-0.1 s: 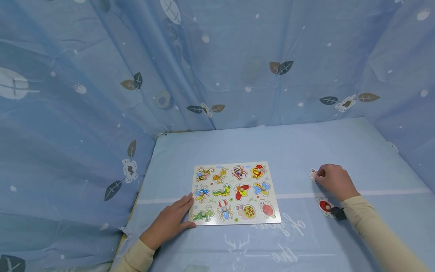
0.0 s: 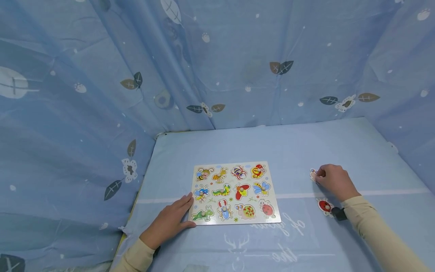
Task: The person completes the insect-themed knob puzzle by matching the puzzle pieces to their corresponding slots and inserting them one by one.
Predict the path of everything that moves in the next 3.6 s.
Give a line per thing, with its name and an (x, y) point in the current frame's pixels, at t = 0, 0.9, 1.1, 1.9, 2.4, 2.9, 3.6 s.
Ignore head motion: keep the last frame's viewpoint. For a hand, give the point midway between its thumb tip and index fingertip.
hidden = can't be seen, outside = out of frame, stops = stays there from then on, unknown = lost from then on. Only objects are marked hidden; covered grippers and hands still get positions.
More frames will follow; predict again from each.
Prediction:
snail puzzle piece: (316, 176) (248, 209) stops
red ladybug puzzle piece: (326, 206) (326, 206) (326, 206) (326, 206) (325, 205) (325, 204) (300, 205)
right hand: (316, 180) (252, 209) (246, 212) (249, 209) (311, 204) (322, 210) (300, 207)

